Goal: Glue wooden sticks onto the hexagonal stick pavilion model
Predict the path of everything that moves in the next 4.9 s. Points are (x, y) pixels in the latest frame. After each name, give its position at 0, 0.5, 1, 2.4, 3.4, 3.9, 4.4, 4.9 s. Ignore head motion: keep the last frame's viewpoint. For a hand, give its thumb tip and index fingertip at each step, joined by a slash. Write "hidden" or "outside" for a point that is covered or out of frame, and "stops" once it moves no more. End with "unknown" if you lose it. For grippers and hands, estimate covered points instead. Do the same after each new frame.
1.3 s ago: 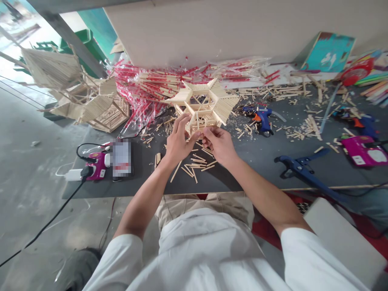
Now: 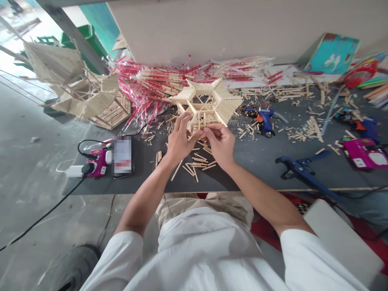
short wooden stick: (202, 127) (201, 128) (203, 136) (199, 125) (198, 121) stops
left hand: (202, 132)/(194, 115) (199, 135)/(189, 114) (198, 141)/(205, 132) (195, 129)/(189, 116) (197, 131)/(195, 114) stops
right hand: (205, 128)/(207, 128) (206, 132)/(207, 125) (201, 139)/(199, 135) (201, 129)/(199, 138) (200, 126)/(202, 137) (199, 126)/(201, 135) (201, 132)/(206, 140) (202, 130)/(199, 118)

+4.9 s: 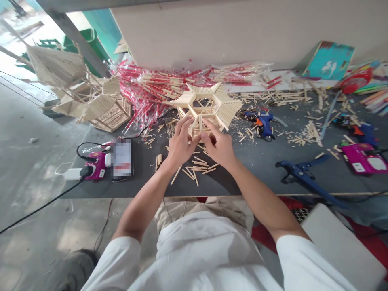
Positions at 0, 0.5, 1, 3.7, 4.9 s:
left hand: (201, 135)/(196, 119) (201, 134)/(196, 118) (201, 134)/(196, 119) (191, 151)/(192, 152) (188, 118)/(180, 117)
right hand: (203, 133)/(200, 121) (203, 133)/(200, 122) (203, 133)/(201, 121) (238, 166)/(226, 163) (263, 118)/(266, 107)

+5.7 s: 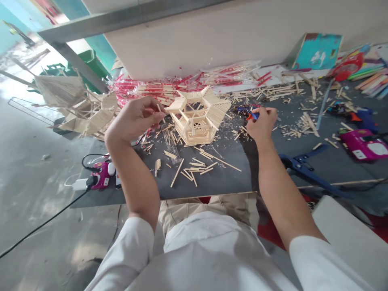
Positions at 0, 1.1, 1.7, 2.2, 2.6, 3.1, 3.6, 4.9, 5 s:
blue hot glue gun: (253, 114) (260, 111) (260, 99) (228, 109) (225, 111) (224, 110) stops
short wooden stick: (161, 112) (173, 130) (177, 137) hidden hidden hidden hidden hidden hidden
left hand: (165, 116)/(163, 115) (174, 135)/(178, 134) (178, 138)/(179, 136) (177, 139)/(178, 135) (180, 140)/(181, 139) stops
right hand: (253, 120)/(252, 112) (255, 123)/(265, 115) (242, 111)/(257, 100) (225, 121)/(230, 109) (224, 122)/(228, 109) (224, 121)/(227, 111) (223, 121)/(226, 111) (222, 118)/(228, 108) (222, 118)/(227, 108)

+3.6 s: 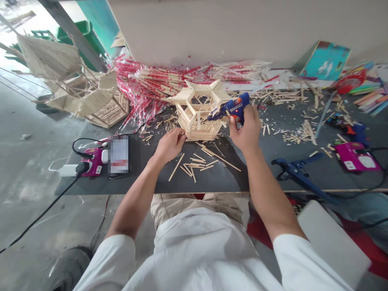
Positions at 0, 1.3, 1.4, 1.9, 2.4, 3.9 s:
blue hot glue gun: (235, 107) (238, 104) (238, 104) (238, 103) (239, 103) (273, 117)
left hand: (184, 136)/(185, 135) (185, 135)/(185, 135) (184, 135)/(185, 135) (184, 136)/(186, 135) (185, 136)/(186, 135) (174, 123)/(171, 118)
right hand: (231, 119)/(236, 109) (231, 115)/(238, 106) (231, 115)/(237, 106) (232, 114)/(238, 104) (232, 114)/(238, 104) (267, 123)/(281, 116)

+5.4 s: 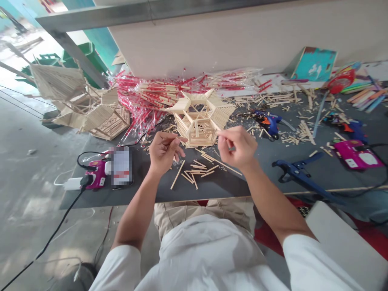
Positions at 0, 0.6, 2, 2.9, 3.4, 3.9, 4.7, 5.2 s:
short wooden stick: (181, 144) (186, 148) (200, 132) (199, 129) stops
left hand: (180, 141)/(174, 140) (183, 146)/(176, 145) (186, 142)/(187, 131) stops
right hand: (220, 141)/(216, 135) (190, 155)/(190, 155) (203, 132)/(199, 142) (203, 132)/(198, 142) (202, 132)/(197, 142) (199, 131)/(196, 142) stops

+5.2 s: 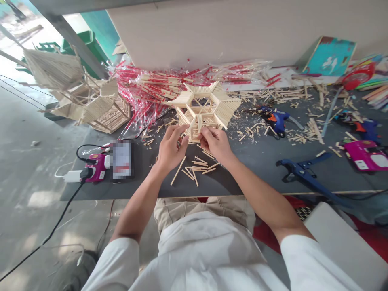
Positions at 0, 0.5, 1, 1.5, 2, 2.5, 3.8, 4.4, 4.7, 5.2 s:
left hand: (187, 137)/(189, 127) (182, 134)/(185, 124) (199, 115)/(198, 110) (204, 114)/(201, 108) (185, 93)/(190, 99) (187, 103)/(186, 108) (177, 125)/(176, 127) (184, 131)/(183, 134) (184, 130)/(180, 136) (181, 134)/(186, 135)
right hand: (201, 125)/(199, 140) (206, 127)/(199, 141) (204, 138)/(205, 148) (204, 141)/(208, 151) (202, 142)/(207, 152) (202, 138)/(202, 140) (209, 153)/(207, 154) (225, 144)/(229, 145) (233, 133)/(235, 134) (208, 155)/(201, 150)

